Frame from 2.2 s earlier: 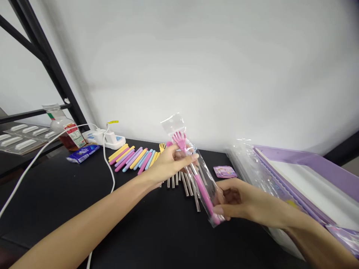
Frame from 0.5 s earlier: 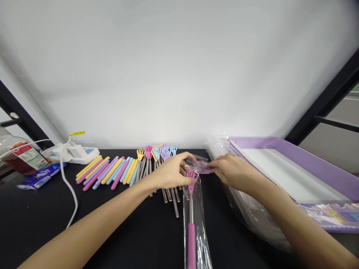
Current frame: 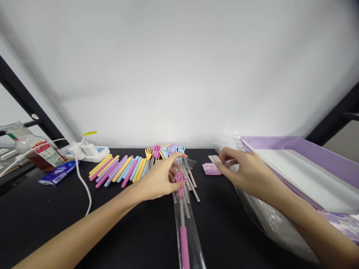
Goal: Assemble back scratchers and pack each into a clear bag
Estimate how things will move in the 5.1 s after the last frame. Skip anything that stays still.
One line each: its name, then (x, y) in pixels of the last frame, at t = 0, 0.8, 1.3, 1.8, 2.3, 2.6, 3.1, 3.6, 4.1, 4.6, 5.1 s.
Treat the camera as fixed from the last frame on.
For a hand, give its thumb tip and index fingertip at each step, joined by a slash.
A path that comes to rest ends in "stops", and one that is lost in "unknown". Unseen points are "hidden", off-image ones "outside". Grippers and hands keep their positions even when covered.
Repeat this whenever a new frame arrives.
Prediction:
pink back scratcher in clear bag: (183, 220) (188, 223) (190, 222) (190, 222) (194, 225) (194, 223) (192, 223) (193, 224) (194, 225) (193, 224) (192, 223)
small pink label card: (216, 161) (188, 185) (189, 182) (188, 180) (189, 173) (191, 160) (184, 158) (185, 158) (185, 159) (185, 161) (184, 163)
left hand: (186, 185)/(187, 159) (181, 168)/(182, 164) (174, 157)/(179, 155) (176, 157)/(179, 153) (187, 182)/(188, 165) (186, 170)/(183, 154) (185, 173)/(183, 154) (185, 170)/(181, 156) (184, 170)/(185, 158) (183, 170)/(185, 157) (183, 167)/(183, 154)
right hand: (217, 162)/(225, 167) (188, 188)/(190, 191) (188, 186)/(187, 188) (189, 180)/(184, 176) (193, 174)/(192, 176) (195, 160)/(194, 159) (189, 158)/(186, 158) (190, 159)/(188, 157) (191, 158)/(190, 158) (194, 159)/(186, 158) (190, 163)/(186, 163)

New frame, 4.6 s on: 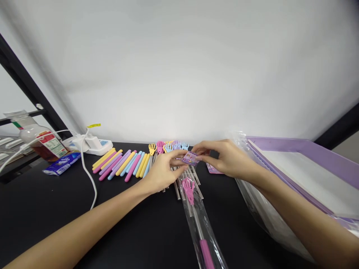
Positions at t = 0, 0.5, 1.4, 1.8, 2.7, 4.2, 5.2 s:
pink back scratcher in clear bag: (197, 221) (197, 220) (195, 218) (194, 217) (196, 213) (199, 185) (247, 173)
small pink label card: (191, 158) (189, 160) (187, 160) (185, 162) (187, 158) (166, 130) (203, 111)
left hand: (189, 167)/(191, 154) (189, 164)/(189, 151) (188, 161)/(187, 151) (187, 159)/(188, 156) (185, 160)/(186, 155) (182, 149)/(176, 136) (223, 137)/(213, 134)
right hand: (200, 156)/(192, 155) (196, 160)/(191, 160) (193, 162)/(184, 159) (194, 162)/(188, 160) (190, 158)/(191, 160) (207, 202)/(213, 204) (243, 168)/(242, 174)

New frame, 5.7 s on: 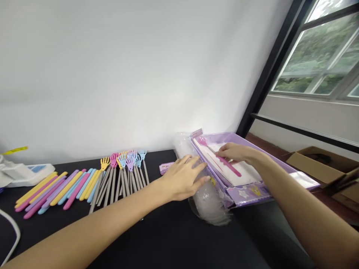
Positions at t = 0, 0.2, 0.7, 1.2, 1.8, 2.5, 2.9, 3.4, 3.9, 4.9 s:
pink back scratcher in clear bag: (220, 157) (217, 164) hidden hidden hidden hidden hidden hidden hidden hidden
telescopic metal rod with blue claw: hidden hidden (146, 178) (146, 178) (148, 177) (122, 166) (120, 169) (120, 170) (129, 158) (156, 157)
light blue handle grip: (94, 188) (94, 188) (94, 188) (94, 188) (94, 188) (94, 188) (94, 188) (90, 197) (96, 166) (102, 180)
left hand: (209, 179)/(207, 165) (207, 178)/(205, 165) (162, 170)/(166, 167) (126, 179)/(129, 182) (130, 186)/(131, 188) (92, 177)/(93, 183) (92, 189)/(91, 190) (97, 186)/(100, 175) (100, 166)/(110, 156) (125, 175)/(122, 186)
right hand: (213, 155)/(221, 159) (210, 165)/(218, 169) (177, 140)/(181, 144) (148, 167)/(153, 173) (155, 186)/(152, 176) (107, 180)/(118, 180) (107, 174)/(117, 179) (110, 169)/(116, 181) (119, 159)/(126, 162) (149, 156)/(150, 159)

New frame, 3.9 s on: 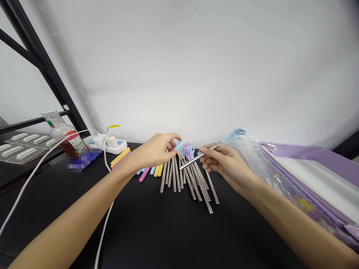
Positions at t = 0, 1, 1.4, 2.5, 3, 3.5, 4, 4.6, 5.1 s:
telescopic metal rod with blue claw: (211, 149) (254, 156) (254, 159) (246, 167) (252, 155) (243, 162) (244, 163) (250, 160) (261, 155)
light blue handle grip: (173, 149) (187, 163) (187, 168) (193, 171) (194, 161) (198, 162) (198, 164) (200, 162) (204, 159)
left hand: (178, 150)/(183, 143) (210, 165)/(200, 174) (211, 171)/(199, 183) (213, 172)/(204, 179) (202, 167)/(194, 169) (204, 165)/(199, 163) (212, 170)/(204, 167) (210, 168)/(210, 161) (200, 165)/(193, 167)
right hand: (201, 148)/(201, 153) (249, 153)/(235, 156) (245, 154)/(231, 159) (230, 163)/(222, 167) (250, 154)/(242, 152) (238, 157)/(234, 160) (239, 157)/(234, 163) (246, 154)/(244, 157) (252, 151)/(244, 155)

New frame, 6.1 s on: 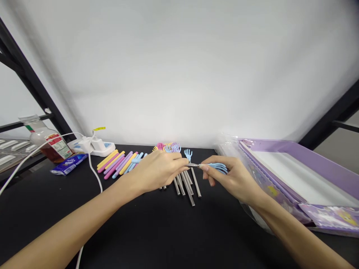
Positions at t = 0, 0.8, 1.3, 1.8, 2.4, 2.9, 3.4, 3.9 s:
telescopic metal rod with blue claw: (201, 166) (222, 160) (219, 147) (227, 146) (220, 144) (224, 146) (235, 141) (223, 148)
light blue handle grip: (140, 161) hidden hidden hidden (107, 161) (111, 158) (117, 156) (125, 159)
left hand: (187, 168)/(181, 168) (164, 165)/(153, 170) (163, 151)/(160, 151) (164, 158)/(164, 159) (158, 156)/(155, 155) (157, 153)/(152, 155) (162, 152)/(157, 152) (173, 158)/(165, 158)
right hand: (200, 165)/(202, 176) (269, 160)/(274, 168) (238, 143)/(244, 146) (235, 134)/(228, 143) (236, 136)/(233, 140) (239, 138)/(238, 143) (254, 133)/(253, 138) (215, 147)/(211, 149)

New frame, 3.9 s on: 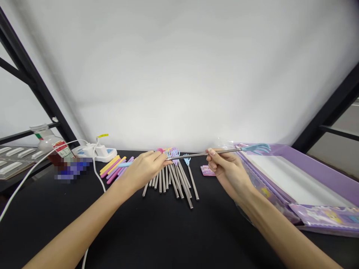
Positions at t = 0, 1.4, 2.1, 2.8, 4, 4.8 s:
telescopic metal rod with blue claw: (216, 152) (190, 156) (191, 169) (201, 157) (186, 157) (184, 175)
light blue handle grip: (127, 164) hidden (136, 168) hidden hidden (133, 165)
left hand: (171, 162)/(164, 163) (163, 165)/(160, 162) (176, 171)/(165, 174) (170, 163)/(163, 165) (168, 165)/(163, 165) (174, 174)/(163, 175)
right hand: (209, 151)/(206, 153) (217, 154)/(219, 143) (192, 168)/(195, 175) (212, 148)/(209, 153) (199, 159)/(201, 160) (186, 179)/(195, 190)

